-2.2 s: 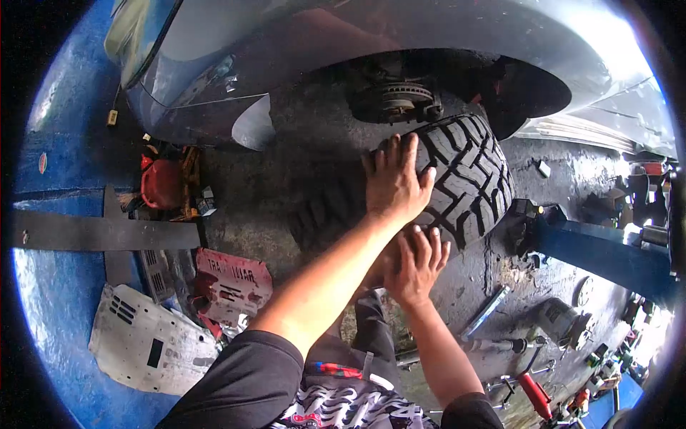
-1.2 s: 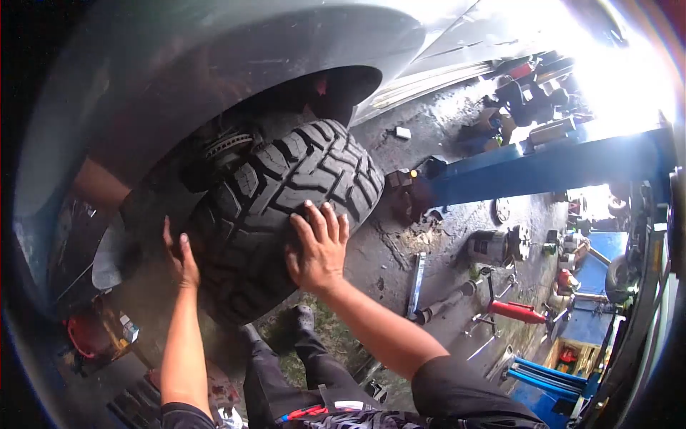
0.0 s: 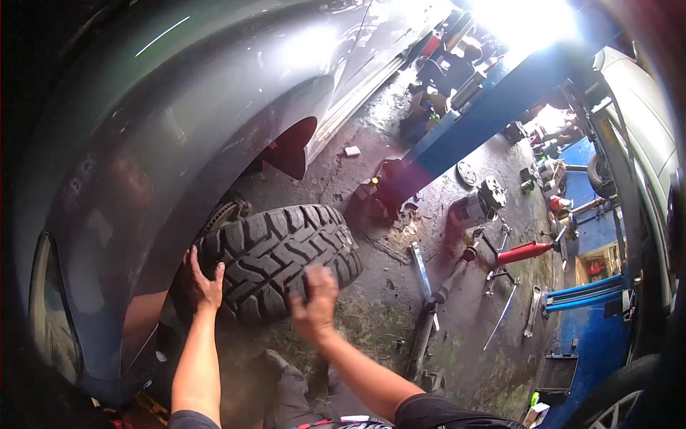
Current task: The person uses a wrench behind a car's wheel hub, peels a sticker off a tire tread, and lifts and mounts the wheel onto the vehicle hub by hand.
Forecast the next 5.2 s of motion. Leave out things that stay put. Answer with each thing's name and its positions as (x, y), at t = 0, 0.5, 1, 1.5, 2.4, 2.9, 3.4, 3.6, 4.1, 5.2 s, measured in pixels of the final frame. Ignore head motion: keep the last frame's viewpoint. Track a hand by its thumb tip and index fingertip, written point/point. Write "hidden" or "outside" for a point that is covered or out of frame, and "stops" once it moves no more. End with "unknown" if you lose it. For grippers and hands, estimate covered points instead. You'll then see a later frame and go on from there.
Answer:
wheel with black off-road tire: (279, 263) (257, 266) (248, 262) (245, 250) (240, 225) (246, 224) (248, 242) (248, 246) (251, 240) (253, 223)
left hand: (221, 265)/(193, 247) (194, 274)/(174, 262) (207, 294)/(182, 289) (230, 255)/(198, 258) (220, 217)/(194, 204) (191, 237)/(180, 231) (214, 260)/(191, 265) (230, 255)/(195, 257) (233, 230)/(201, 228) (200, 237)/(177, 231)
right hand: (296, 295)/(311, 269) (343, 255)/(348, 260) (330, 210)/(335, 213) (301, 195)/(313, 181) (284, 214)/(304, 199) (251, 232)/(274, 209) (275, 223)/(294, 193) (286, 210)/(298, 183) (288, 201)/(301, 183) (257, 222)/(281, 196)

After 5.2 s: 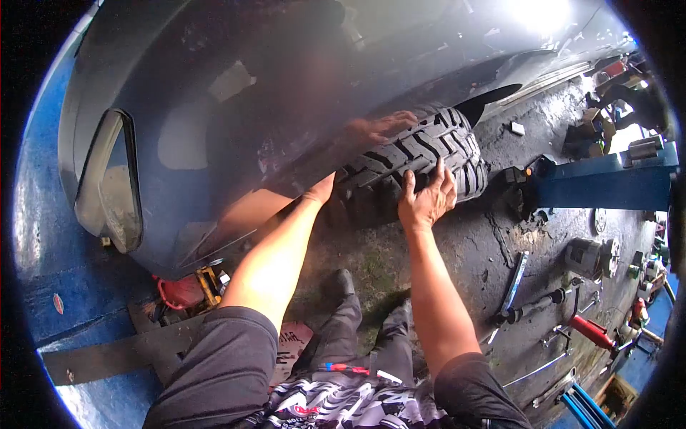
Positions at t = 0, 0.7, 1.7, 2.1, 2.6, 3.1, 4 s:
wheel with black off-road tire: (402, 172) (395, 193) (381, 193) (386, 187) (370, 191) (367, 211) (364, 204)
left hand: (341, 160)/(318, 143) (362, 190)/(329, 183) (363, 159)/(330, 147) (340, 170)/(324, 152) (307, 175)/(298, 163) (329, 198)/(302, 187) (350, 176)/(319, 168)
right hand: (407, 174)/(443, 160) (429, 170)/(449, 147) (429, 162)/(451, 151) (400, 197)/(428, 189) (369, 200)/(396, 185) (394, 195)/(419, 176) (414, 166)/(431, 152)

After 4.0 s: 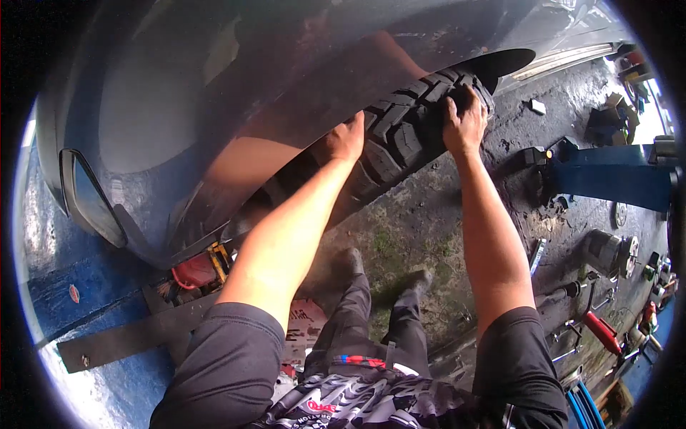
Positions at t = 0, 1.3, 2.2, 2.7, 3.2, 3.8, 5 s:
wheel with black off-road tire: (381, 145) (393, 129) (420, 113) (441, 85) (419, 90) (436, 130) (444, 162)
left hand: (363, 105)/(323, 100) (355, 106)/(313, 94) (371, 85)/(335, 72) (329, 77)/(320, 69) (332, 86)/(317, 70) (360, 93)/(321, 81) (359, 92)/(319, 86)
right hand: (448, 99)/(468, 85) (443, 88)/(466, 68) (448, 91)/(472, 80) (432, 106)/(463, 96) (425, 98)/(460, 85) (443, 81)/(469, 65) (399, 358)/(409, 350)

